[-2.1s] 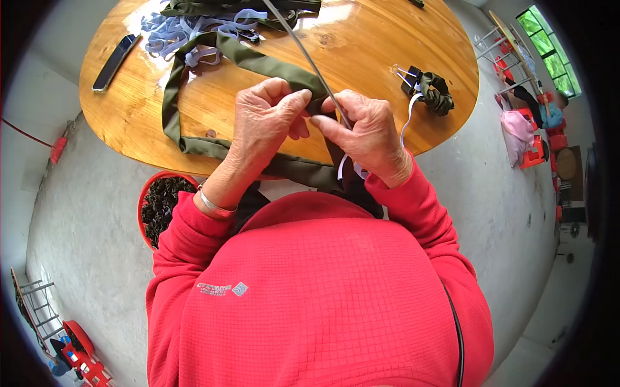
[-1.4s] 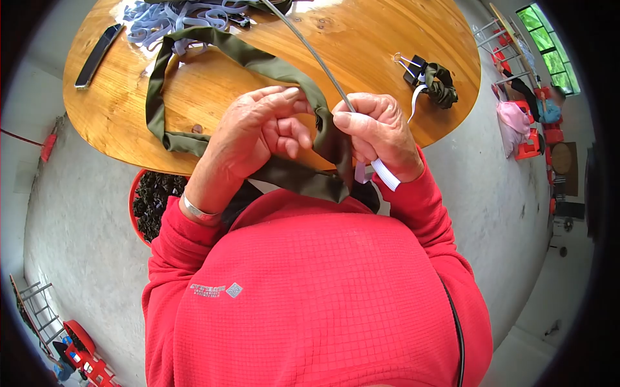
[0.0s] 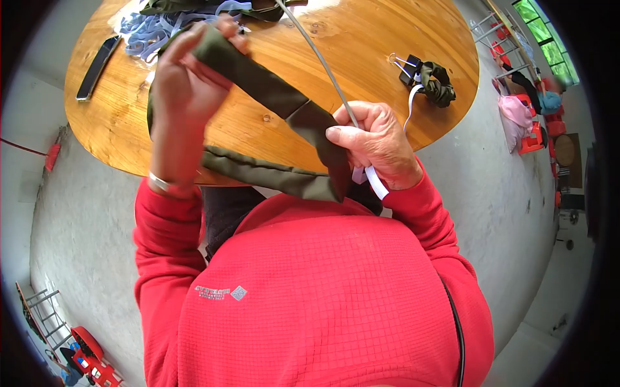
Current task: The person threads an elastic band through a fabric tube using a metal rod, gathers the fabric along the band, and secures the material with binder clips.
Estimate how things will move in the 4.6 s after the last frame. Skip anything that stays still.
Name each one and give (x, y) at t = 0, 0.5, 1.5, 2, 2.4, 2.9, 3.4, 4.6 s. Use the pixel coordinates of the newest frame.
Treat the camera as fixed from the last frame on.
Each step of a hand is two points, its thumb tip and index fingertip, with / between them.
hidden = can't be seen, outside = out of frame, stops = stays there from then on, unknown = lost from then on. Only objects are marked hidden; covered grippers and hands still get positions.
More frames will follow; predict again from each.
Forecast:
olive green fabric tube loop: (266, 87) (256, 83) (262, 86) (262, 94) (273, 94) (276, 93) (276, 97) (236, 63)
thin metal rod: (322, 60) (275, 90) (281, 61) (279, 61) (286, 64) (291, 62) (303, 59) (334, 133)
pale lavender elastic band: (374, 180) (406, 142) (408, 136) (406, 134) (405, 136) (404, 136) (402, 133) (412, 138)
left hand: (190, 31)/(222, 19) (183, 97)/(194, 101) (272, 99)/(265, 119) (269, 106)/(267, 126) (296, 138)/(288, 156) (302, 134)/(301, 148) (292, 129)/(291, 148) (238, 90)/(246, 97)
right hand: (330, 131)/(333, 135) (306, 152)/(318, 151) (299, 123)/(306, 125) (298, 113)/(299, 125) (295, 112)/(300, 123) (298, 105)/(301, 117) (299, 103)/(299, 112) (402, 196)/(390, 192)

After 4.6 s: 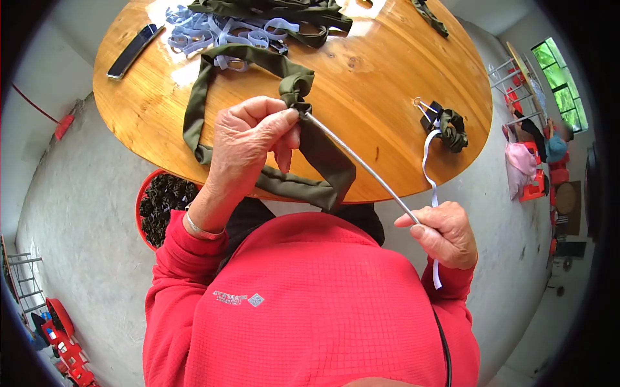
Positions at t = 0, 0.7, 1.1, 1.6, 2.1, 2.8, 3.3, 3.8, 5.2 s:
olive green fabric tube loop: (293, 85) (294, 80) (314, 81) (315, 79) (304, 90) (329, 115) (340, 153) (345, 183) (310, 151)
thin metal rod: (363, 164) (355, 162) (368, 155) (367, 149) (363, 160) hidden hidden hidden hidden
pale lavender elastic band: (429, 179) (432, 179) (432, 173) (436, 169) (432, 172) (431, 172) (432, 166) (439, 158) (396, 173)
left hand: (290, 110)/(295, 118) (303, 118)/(306, 133) (338, 128)/(340, 143) (341, 126)/(342, 144) (321, 136)/(326, 128) (367, 209)/(376, 206) (269, 120)/(300, 98) (294, 172)/(302, 162) (242, 141)/(240, 136)
right hand: (414, 228)/(403, 223) (389, 216)/(380, 185) (394, 206)/(386, 177) (397, 194)/(390, 167) (396, 205)/(382, 185) (380, 188)/(382, 148) (406, 212)/(404, 194) (381, 212)/(373, 178) (394, 139)/(396, 140)

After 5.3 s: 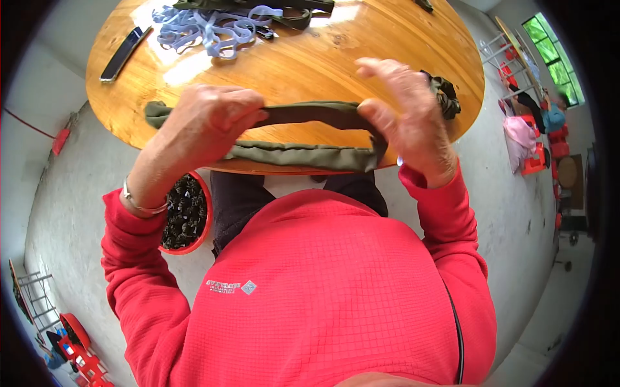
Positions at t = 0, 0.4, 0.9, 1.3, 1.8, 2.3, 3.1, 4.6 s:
olive green fabric tube loop: (300, 113) (292, 153) (319, 130) (318, 112) (296, 130) (296, 123) (315, 127) (305, 105)
pale lavender elastic band: (399, 161) (412, 173) (411, 115) (428, 102) (418, 113) (422, 111) (426, 108) (356, 125)
left hand: (256, 117)/(252, 111) (223, 166)/(224, 158) (299, 134)/(279, 129) (244, 117)/(238, 118) (268, 129)/(260, 126) (231, 145)/(215, 152) (268, 136)/(256, 137) (261, 122)/(250, 121)
right hand: (367, 99)/(371, 80) (390, 138)/(393, 140) (331, 135)/(339, 135) (366, 126)/(376, 132) (316, 129)/(317, 120) (385, 121)/(390, 124) (355, 129)/(366, 139) (360, 104)/(363, 108)

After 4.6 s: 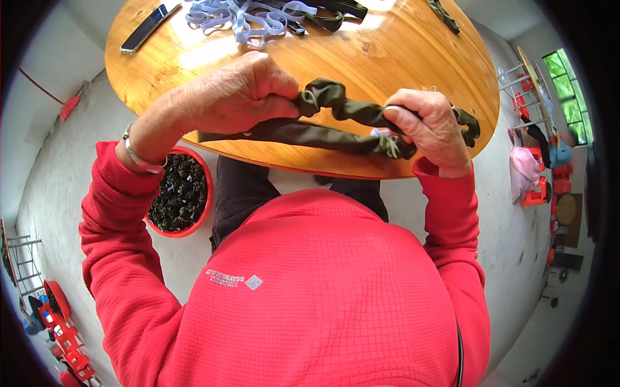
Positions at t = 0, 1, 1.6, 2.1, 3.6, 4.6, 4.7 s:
olive green fabric tube loop: (334, 104) (333, 112) (326, 97) (339, 91) (334, 118) (345, 123) (347, 129)
pale lavender elastic band: (381, 133) (335, 128) (339, 112) (341, 102) (375, 105) (344, 134) (368, 112)
left hand: (288, 114)/(276, 112) (275, 113)/(261, 113) (269, 97)/(263, 103) (281, 88)/(276, 94) (305, 111)/(302, 112) (311, 107)/(311, 118) (315, 115)/(311, 125)
right hand: (387, 113)/(388, 117) (380, 129)/(379, 129) (405, 102)/(408, 107) (415, 117)/(413, 118) (362, 126)/(357, 117) (373, 123)/(364, 113) (381, 130)/(370, 123)

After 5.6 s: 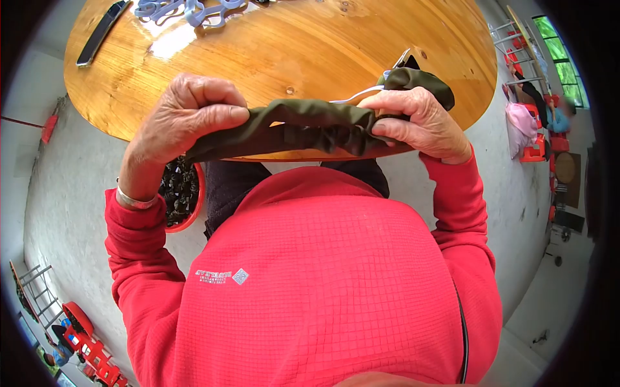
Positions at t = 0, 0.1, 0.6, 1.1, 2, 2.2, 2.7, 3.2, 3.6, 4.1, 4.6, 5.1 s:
olive green fabric tube loop: (315, 118) (307, 106) (319, 119) (323, 115) (325, 121) (324, 118) (327, 116) (315, 117) (311, 95) (323, 115) (336, 108) (330, 109)
pale lavender elastic band: (358, 95) (350, 88) (357, 87) (353, 87) (343, 94) (345, 93) (348, 97) (339, 94) (332, 91) (322, 88) (338, 86) (335, 87)
left hand: (243, 113)/(240, 121) (241, 104)/(239, 115) (254, 102)/(253, 108) (280, 94)/(286, 103) (286, 107)/(282, 111) (280, 108)/(283, 111) (282, 111)/(286, 102) (296, 101)/(296, 93) (249, 71)/(253, 63) (280, 109)/(287, 99) (287, 95)/(289, 96) (301, 98)/(301, 97)
right hand: (376, 132)/(359, 115) (376, 112)/(363, 90) (378, 107)/(366, 98) (354, 110)/(341, 100) (359, 119)/(342, 112) (361, 116)/(345, 108) (371, 115)/(355, 110) (331, 109)/(325, 106) (365, 101)/(348, 83) (364, 109)/(350, 107) (382, 108)/(366, 102) (347, 113)/(325, 92)

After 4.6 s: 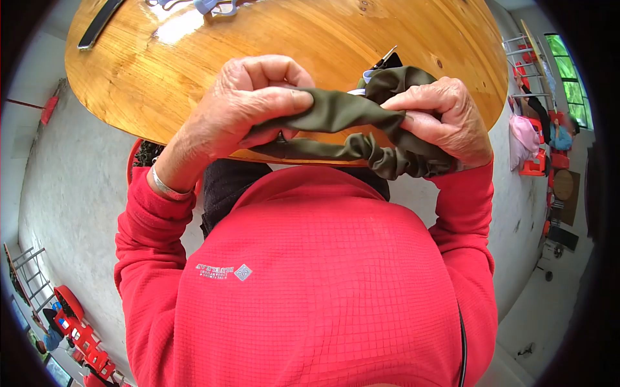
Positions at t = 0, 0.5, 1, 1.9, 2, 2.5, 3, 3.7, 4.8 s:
olive green fabric tube loop: (354, 116) (347, 117) (338, 147) (336, 135) (337, 142) (338, 158) (333, 148) (333, 79) (340, 143)
pale lavender elastic band: (356, 92) (354, 93) (327, 118) (334, 112) (335, 111) (324, 117) (322, 114) hidden hidden
left hand: (303, 97)/(305, 99) (318, 103)/(318, 101) (298, 145)/(306, 125) (306, 139)/(313, 129) (309, 141)/(314, 130) (295, 157)/(304, 140) (299, 148)/(305, 137) (266, 74)/(270, 84) (330, 129)/(320, 110)
right hand: (400, 120)/(385, 111) (365, 122)/(344, 97) (378, 149)/(370, 141) (347, 143)/(327, 111) (349, 145)/(332, 122) (381, 162)/(373, 149) (359, 151)/(345, 136) (388, 101)/(377, 63) (356, 124)/(331, 97)

